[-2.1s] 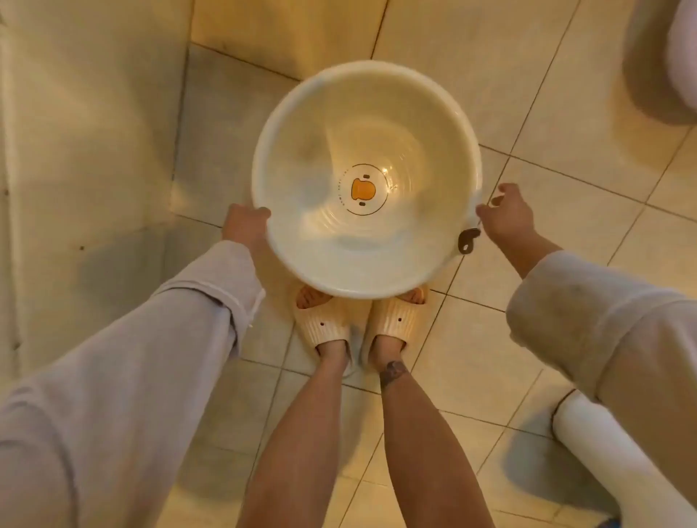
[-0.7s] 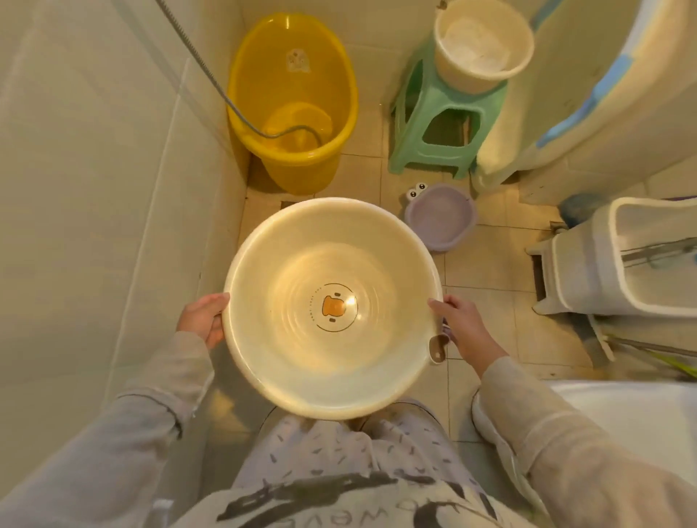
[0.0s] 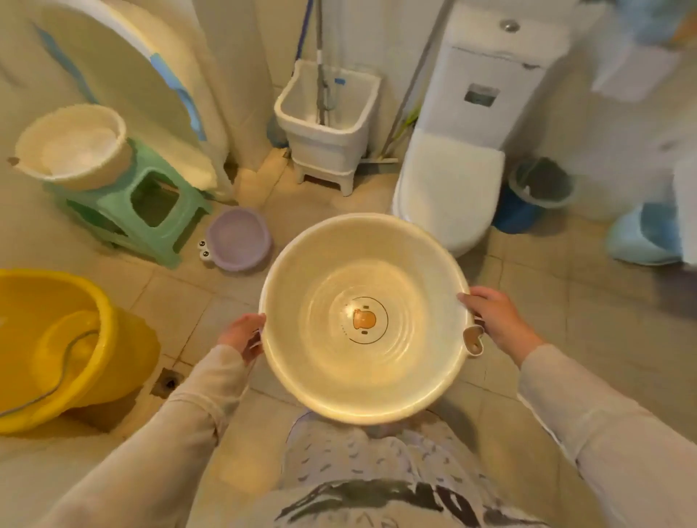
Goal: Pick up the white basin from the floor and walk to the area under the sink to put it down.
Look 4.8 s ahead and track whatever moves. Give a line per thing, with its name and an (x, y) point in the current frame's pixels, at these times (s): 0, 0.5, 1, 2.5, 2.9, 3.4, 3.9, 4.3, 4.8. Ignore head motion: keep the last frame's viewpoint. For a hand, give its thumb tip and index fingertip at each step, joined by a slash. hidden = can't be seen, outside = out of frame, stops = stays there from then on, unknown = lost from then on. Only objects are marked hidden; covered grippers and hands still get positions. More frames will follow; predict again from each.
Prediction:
white basin with duck print: (365, 318) (632, 367) outside outside outside outside outside outside outside
left hand: (268, 321)/(268, 320) (479, 291)/(482, 292) (658, 306)/(662, 305) outside outside outside outside outside (678, 344)/(668, 340)
right hand: (458, 297)/(455, 297) (665, 424)/(660, 417) outside outside outside outside outside outside outside

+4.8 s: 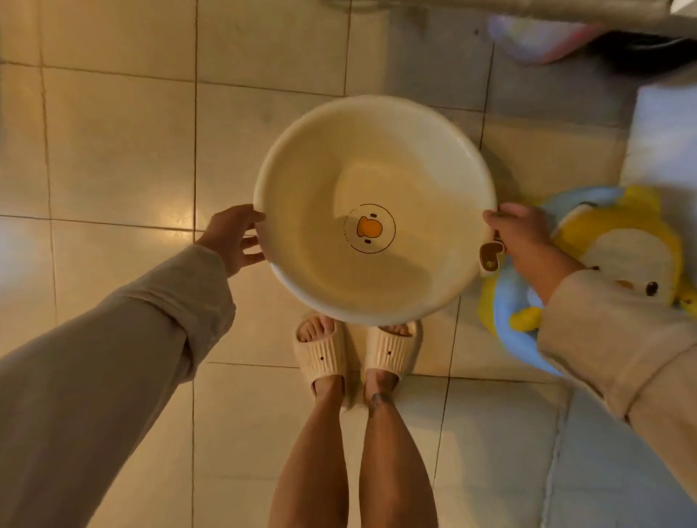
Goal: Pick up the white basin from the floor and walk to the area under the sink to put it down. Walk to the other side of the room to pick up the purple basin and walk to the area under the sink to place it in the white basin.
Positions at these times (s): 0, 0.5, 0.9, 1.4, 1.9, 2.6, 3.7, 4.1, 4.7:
white basin with duck print: (375, 210) (396, 96) (420, 83) (420, 83) (420, 83) (420, 83) hidden hidden hidden
left hand: (265, 219)/(271, 207) (307, 96)/(311, 89) (314, 91)/(315, 91) (140, 513)/(172, 489) unknown
right hand: (482, 213)/(488, 209) (499, 87)/(513, 80) (517, 93)/(520, 95) (576, 432)/(573, 443) outside unknown

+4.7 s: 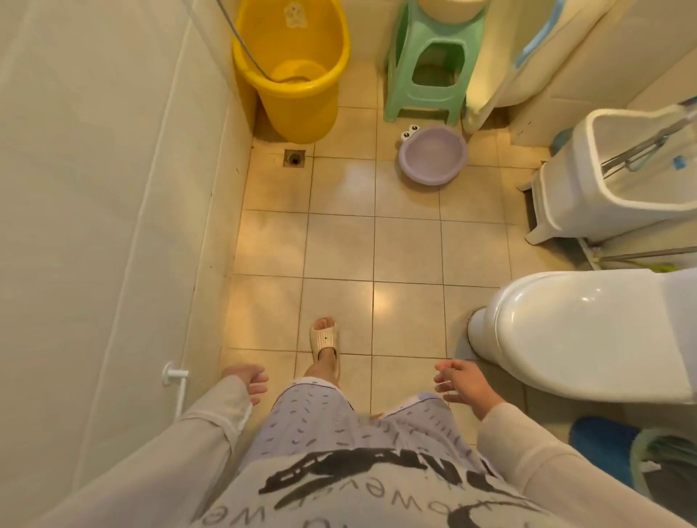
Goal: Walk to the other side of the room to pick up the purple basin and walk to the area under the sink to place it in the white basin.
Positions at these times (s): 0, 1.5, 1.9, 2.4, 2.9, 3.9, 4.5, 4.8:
purple basin with cartoon eyes: (432, 156) (432, 156) (432, 156) (432, 156) (435, 154) (456, 64) (502, 35) (502, 66)
left hand: (263, 369)/(268, 374) (353, 96)/(348, 110) (389, 56)/(385, 68) (400, 118)/(401, 121) (404, 159)/(399, 165) (415, 35)/(411, 39) outside (493, 8)/(501, 18)
right hand: (443, 372)/(434, 371) (489, 143)/(481, 145) (479, 132)/(474, 132) (452, 164)/(448, 164) (459, 161)/(471, 163) (485, 93)/(494, 101) (522, 78)/(532, 91) (491, 110)/(500, 133)

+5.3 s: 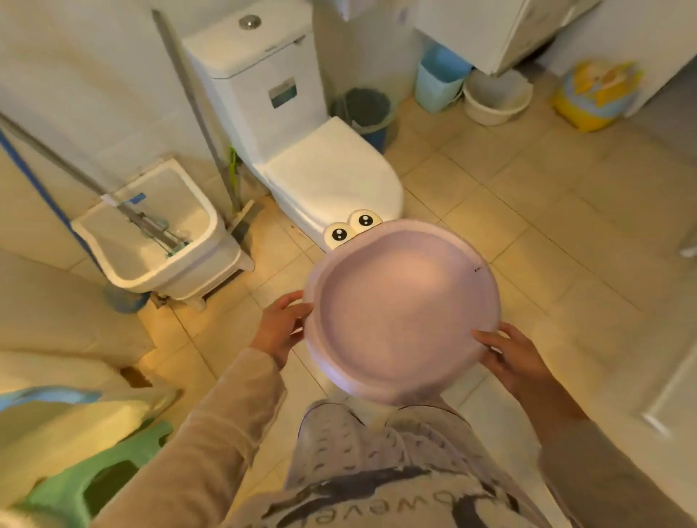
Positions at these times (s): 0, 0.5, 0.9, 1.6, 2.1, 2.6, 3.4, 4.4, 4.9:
purple basin with cartoon eyes: (401, 310) (562, 252) (631, 203) outside outside outside outside (568, 74) (515, 79)
left hand: (314, 307)/(313, 292) (476, 233)/(477, 227) (553, 174)/(550, 174) (661, 74)/(654, 77) (687, 53)/(680, 52) (677, 17)/(666, 19) outside (550, 89)/(551, 83) (503, 97)/(504, 92)
right hand: (471, 332)/(478, 320) (628, 282)/(641, 277) (689, 241)/outside outside outside outside outside (582, 67)/(581, 66) (530, 81)/(528, 82)

